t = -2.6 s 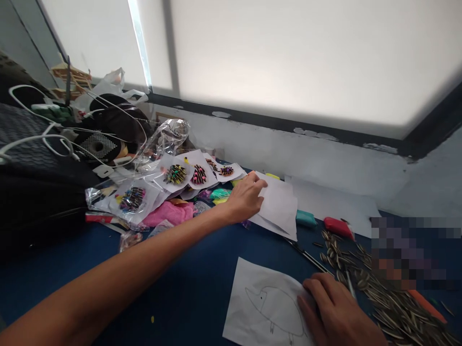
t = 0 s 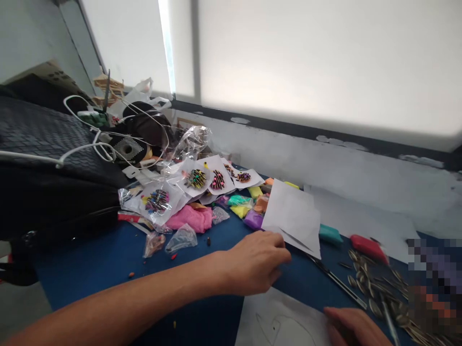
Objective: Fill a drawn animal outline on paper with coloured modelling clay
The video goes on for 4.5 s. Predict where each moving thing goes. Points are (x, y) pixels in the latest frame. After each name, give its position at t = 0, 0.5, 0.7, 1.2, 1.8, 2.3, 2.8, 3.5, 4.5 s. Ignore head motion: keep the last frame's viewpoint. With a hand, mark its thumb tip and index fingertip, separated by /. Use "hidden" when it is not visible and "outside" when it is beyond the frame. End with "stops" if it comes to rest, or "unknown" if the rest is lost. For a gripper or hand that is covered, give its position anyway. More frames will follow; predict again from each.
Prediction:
blank white paper sheets: (292, 217) (292, 217) (301, 219) (300, 218) (327, 235) (324, 233) (320, 228) (305, 220) (303, 226)
bag of yellow clay: (240, 210) (240, 210) (240, 210) (240, 210) (240, 210) (240, 210) hidden hidden (295, 283)
bag of purple clay: (253, 220) (253, 220) (253, 220) (253, 220) (261, 228) (267, 234) (254, 223) stops
left hand: (279, 272)/(288, 267) (271, 226)/(277, 213) (274, 221)/(278, 210) (290, 218)/(286, 212) (274, 227)/(276, 228) (256, 231)/(267, 227) (251, 224)/(251, 211) (251, 213)/(250, 201) (319, 284)/(304, 287)

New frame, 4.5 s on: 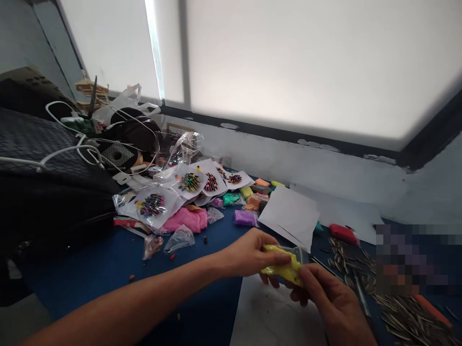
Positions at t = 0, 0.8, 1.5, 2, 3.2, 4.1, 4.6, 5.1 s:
bag of yellow clay: (283, 266) (278, 273) (276, 273) (276, 278) (281, 271) (280, 268) stops
left hand: (300, 260)/(290, 268) (291, 272)/(281, 277) (287, 272)/(280, 274) (290, 276)/(284, 285) (287, 257)/(290, 265) (288, 255)/(288, 265) (288, 268)/(290, 264) (283, 280)/(291, 266)
right hand: (298, 268)/(289, 283) (291, 275)/(286, 290) (288, 282)/(282, 289) (288, 285)/(287, 299) (295, 277)/(296, 298) (297, 280)/(299, 278) (297, 278)/(291, 263) (297, 279)/(292, 259)

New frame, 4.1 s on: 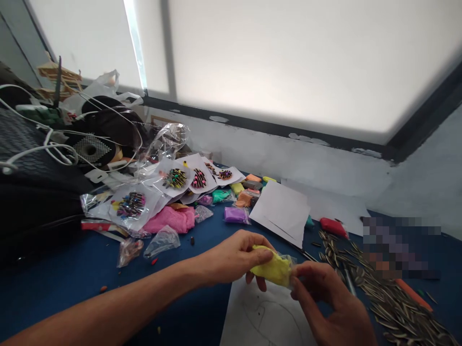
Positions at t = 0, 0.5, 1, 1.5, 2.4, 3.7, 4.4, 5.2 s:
bag of yellow clay: (272, 267) (274, 268) (274, 264) (274, 265) (272, 263) (276, 270) (277, 281) (272, 271)
left hand: (281, 252)/(280, 262) (281, 265)/(283, 261) (275, 279)/(284, 263) (279, 243)/(280, 257) (274, 283)/(278, 261) (287, 267)/(280, 268) (293, 281)/(289, 281) (286, 276)/(285, 271)
right hand: (290, 277)/(292, 275) (290, 275)/(283, 259) (289, 277)/(285, 255) (293, 280)/(287, 262) (292, 279)/(284, 273) (290, 271)/(278, 274) (285, 276)/(288, 294) (290, 270)/(288, 284)

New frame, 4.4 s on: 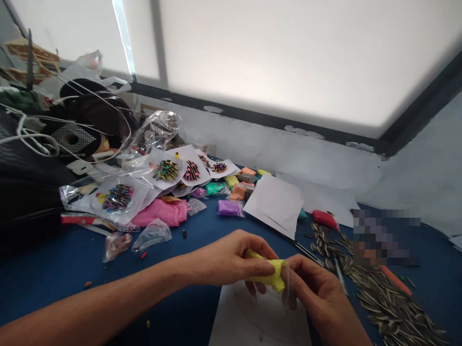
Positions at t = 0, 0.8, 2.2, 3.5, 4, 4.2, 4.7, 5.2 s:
bag of yellow clay: (270, 272) (266, 262) (269, 256) (271, 251) (270, 256) (272, 256) (273, 257) (277, 256)
left hand: (286, 273)/(282, 272) (279, 267)/(278, 262) (275, 252)/(275, 247) (274, 227)/(268, 252) (265, 245)/(262, 251) (267, 246)/(261, 251) (264, 255)/(267, 256) (269, 249)/(275, 254)
right hand: (279, 267)/(281, 284) (283, 261)/(281, 275) (282, 273)/(277, 249) (287, 269)/(286, 245) (279, 272)/(278, 249) (281, 273)/(280, 251) (279, 271)/(277, 252) (282, 267)/(281, 251)

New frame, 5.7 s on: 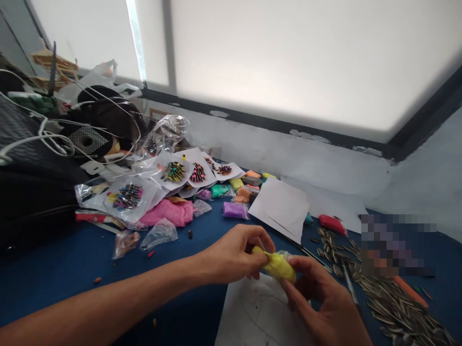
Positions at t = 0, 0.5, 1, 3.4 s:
bag of yellow clay: (277, 266) (277, 272) (279, 265) (263, 266)
left hand: (267, 262)/(274, 254) (275, 268)/(272, 269) (277, 273)/(274, 258) (300, 261)/(280, 259)
right hand: (281, 278)/(279, 265) (275, 286)/(273, 271) (280, 278)/(279, 258) unknown

